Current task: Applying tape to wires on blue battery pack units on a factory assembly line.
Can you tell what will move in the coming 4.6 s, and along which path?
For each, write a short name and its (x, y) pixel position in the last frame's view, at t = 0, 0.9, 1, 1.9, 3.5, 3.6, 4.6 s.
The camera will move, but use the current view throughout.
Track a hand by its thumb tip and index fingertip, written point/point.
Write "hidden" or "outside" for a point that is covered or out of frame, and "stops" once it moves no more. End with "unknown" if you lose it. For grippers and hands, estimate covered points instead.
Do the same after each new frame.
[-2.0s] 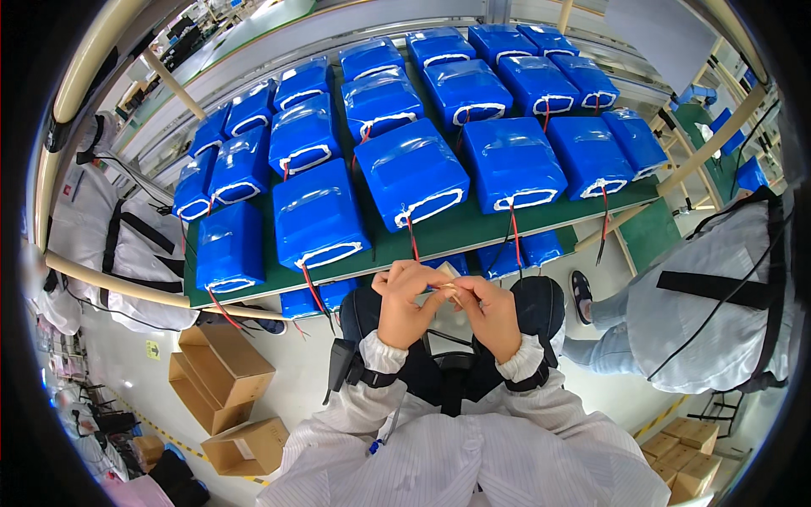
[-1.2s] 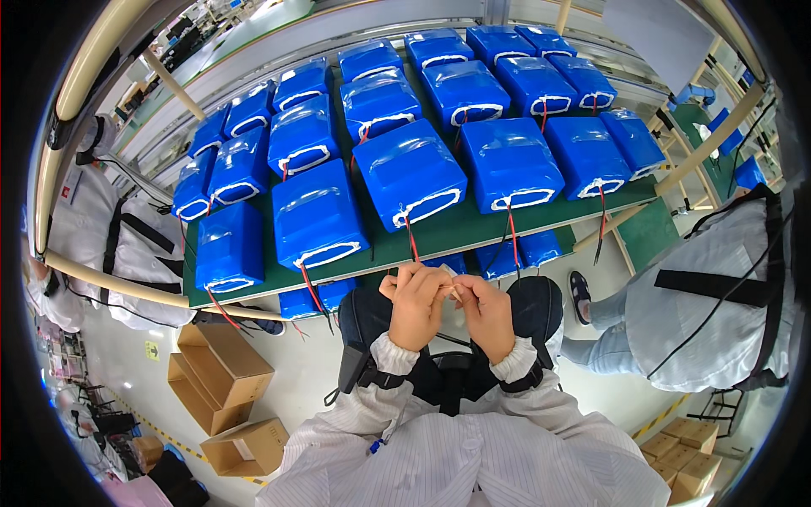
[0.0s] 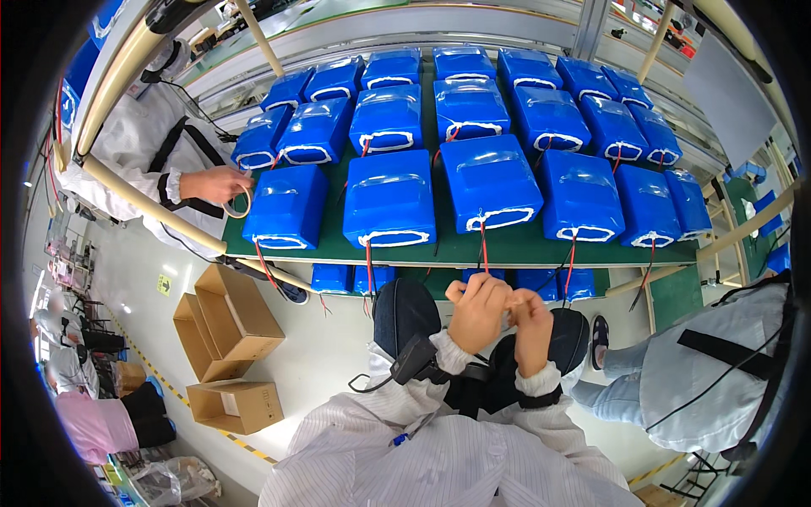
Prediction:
beige masking tape roll: hidden (489, 317) (490, 316) (498, 305) hidden hidden (473, 337)
red battery wire: (485, 252) (500, 261) (507, 263) stops
black battery wire: hidden (477, 256) (477, 256) (483, 272) (478, 276) (476, 276) (476, 258)
left hand: (508, 302)/(508, 297) (466, 293)/(460, 278) (473, 288)/(468, 270) (483, 288)/(488, 290) (475, 310)/(484, 310) (474, 316)/(483, 316) (449, 203)/(449, 190)
right hand: (517, 298)/(512, 294) (494, 314)/(497, 297) (488, 309)/(484, 298) (486, 319)/(482, 326) (489, 322)/(474, 335) (485, 323)/(471, 337) (488, 326)/(468, 345)

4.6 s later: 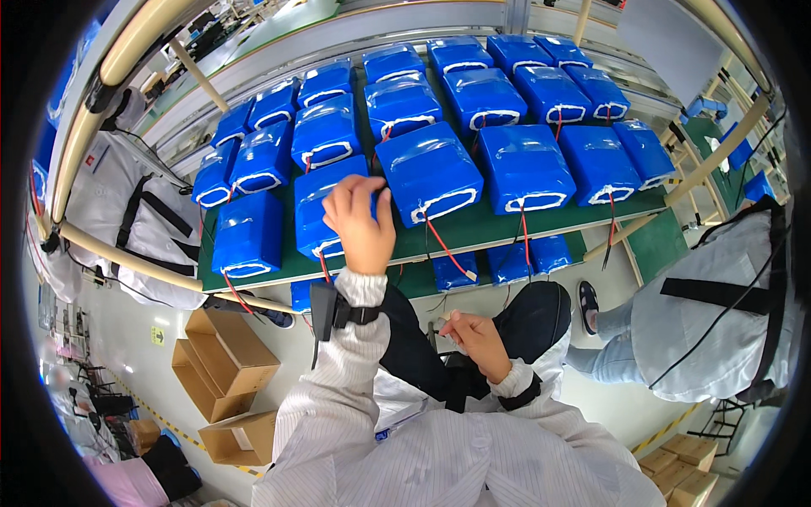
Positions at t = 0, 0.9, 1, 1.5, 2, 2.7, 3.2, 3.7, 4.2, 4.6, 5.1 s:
beige masking tape roll: (444, 326) (463, 320) (458, 323) (452, 322) (458, 320) (493, 256) (474, 276) (470, 281) (471, 276) (471, 271) (461, 265)
black battery wire: (427, 247) (427, 247) (427, 247) (427, 247) (427, 247) (436, 224) (426, 225) stops
left hand: (389, 201)/(385, 189) (454, 317)/(452, 303) (450, 318)/(450, 308) (441, 313)/(439, 309) (422, 286)/(438, 273) (457, 239)/(460, 227) (464, 250)/(466, 245) (464, 257)/(464, 251) (467, 258)/(466, 252) (469, 261)/(464, 256) (456, 259)/(452, 256)
right hand: (455, 312)/(441, 335) (451, 330)/(465, 289) (448, 332)/(460, 292) (446, 323)/(445, 303) (460, 313)/(457, 314) (509, 251)/(505, 248) (483, 251)/(477, 258) (483, 255)/(476, 262) unknown

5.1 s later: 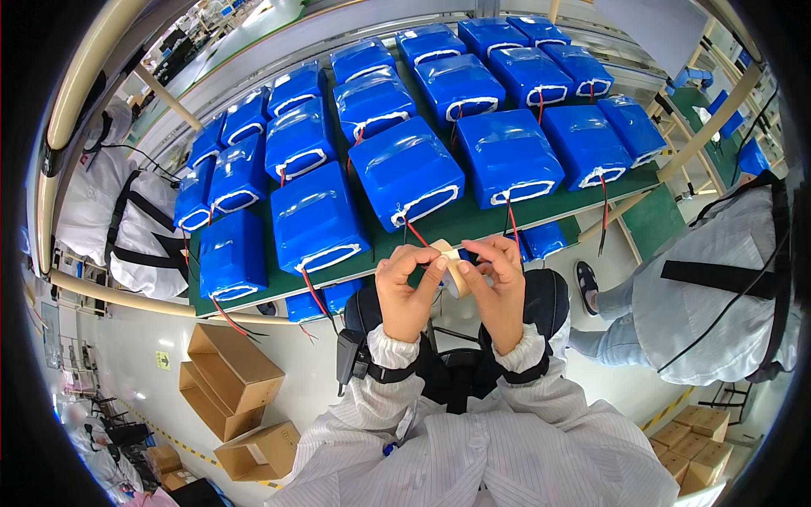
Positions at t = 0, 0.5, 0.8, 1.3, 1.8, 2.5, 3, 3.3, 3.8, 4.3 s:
beige masking tape roll: (449, 269) (455, 288) (459, 284) (464, 283) (462, 282) (453, 268) (458, 274) (458, 268) (460, 261) (457, 271)

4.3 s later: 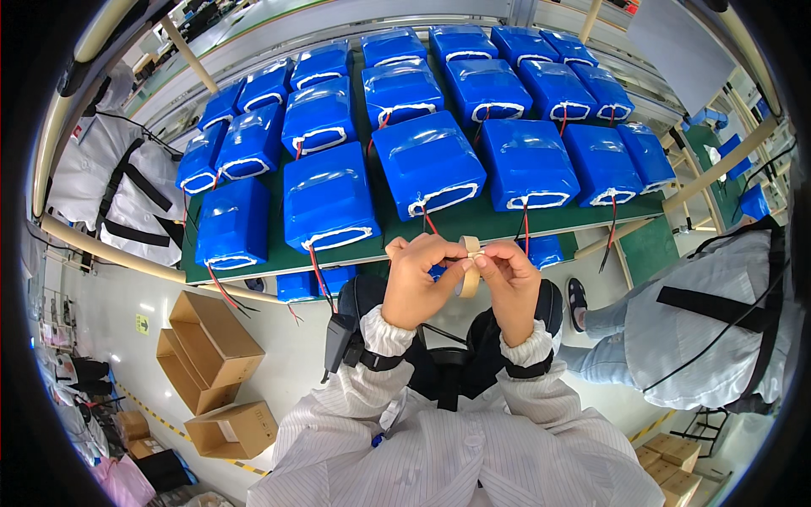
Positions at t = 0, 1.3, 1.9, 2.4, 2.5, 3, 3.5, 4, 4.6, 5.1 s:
beige masking tape roll: (469, 267) (464, 264) (462, 264) (460, 282) (455, 282) (456, 290) (444, 287) (447, 273) (458, 275) (458, 276)
black battery wire: (424, 224) (423, 226) (424, 222) (422, 226) (423, 226) (420, 232) (417, 234) (415, 248) (417, 256) (421, 259)
left hand: (466, 265)/(464, 260) (455, 262)/(452, 263) (450, 265)/(434, 240) (448, 277)/(443, 249) (449, 278)/(443, 249) (446, 288)/(442, 280) (439, 290)/(438, 283) (420, 299)/(413, 283) (435, 305)/(440, 307) (434, 305)/(436, 309)
right hand: (478, 262)/(482, 251) (475, 268)/(473, 255) (475, 270)/(466, 256) (467, 276)/(461, 267) (465, 277)/(461, 262) (459, 290)/(455, 280) (451, 294)/(451, 298) (455, 272)/(431, 278) (458, 285)/(442, 277) (457, 288)/(443, 280)

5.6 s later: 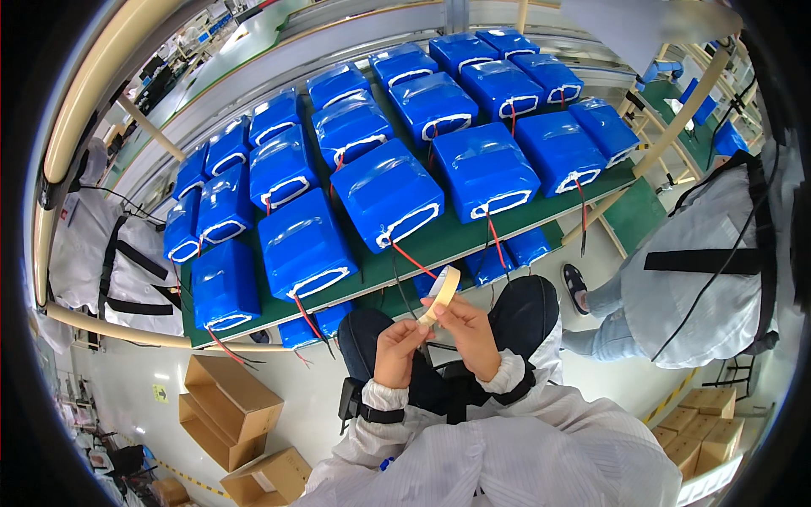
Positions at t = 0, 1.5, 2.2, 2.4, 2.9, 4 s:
beige masking tape roll: (440, 294) (455, 308) (598, 288) (641, 279) (610, 291) (465, 294)
left hand: (423, 328)/(427, 327) (421, 312)/(425, 314) (416, 302)/(422, 308) (415, 300)/(420, 305) (425, 295)/(428, 300) (415, 312)/(416, 317)

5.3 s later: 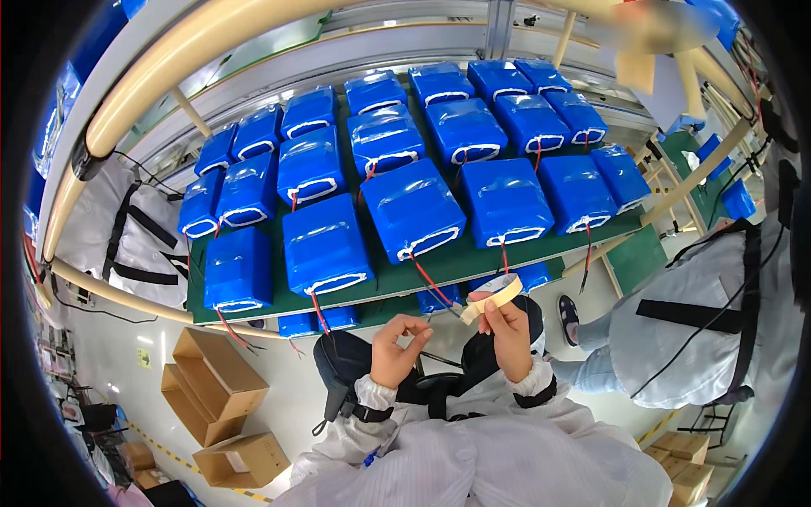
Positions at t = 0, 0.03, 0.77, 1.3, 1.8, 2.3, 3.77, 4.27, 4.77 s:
beige masking tape roll: (492, 297) (493, 295) (511, 293) (511, 324) (474, 333) hidden hidden hidden hidden
black battery wire: (427, 313) (428, 311) hidden hidden hidden hidden hidden (413, 261) (414, 262)
left hand: (428, 332)/(424, 328) (430, 330)/(426, 326) (447, 315)/(447, 308) (457, 298)/(459, 292) (455, 290)/(463, 282) (444, 297)/(446, 288) (446, 284)/(446, 274) (450, 278)/(453, 269) (453, 284)/(456, 274)

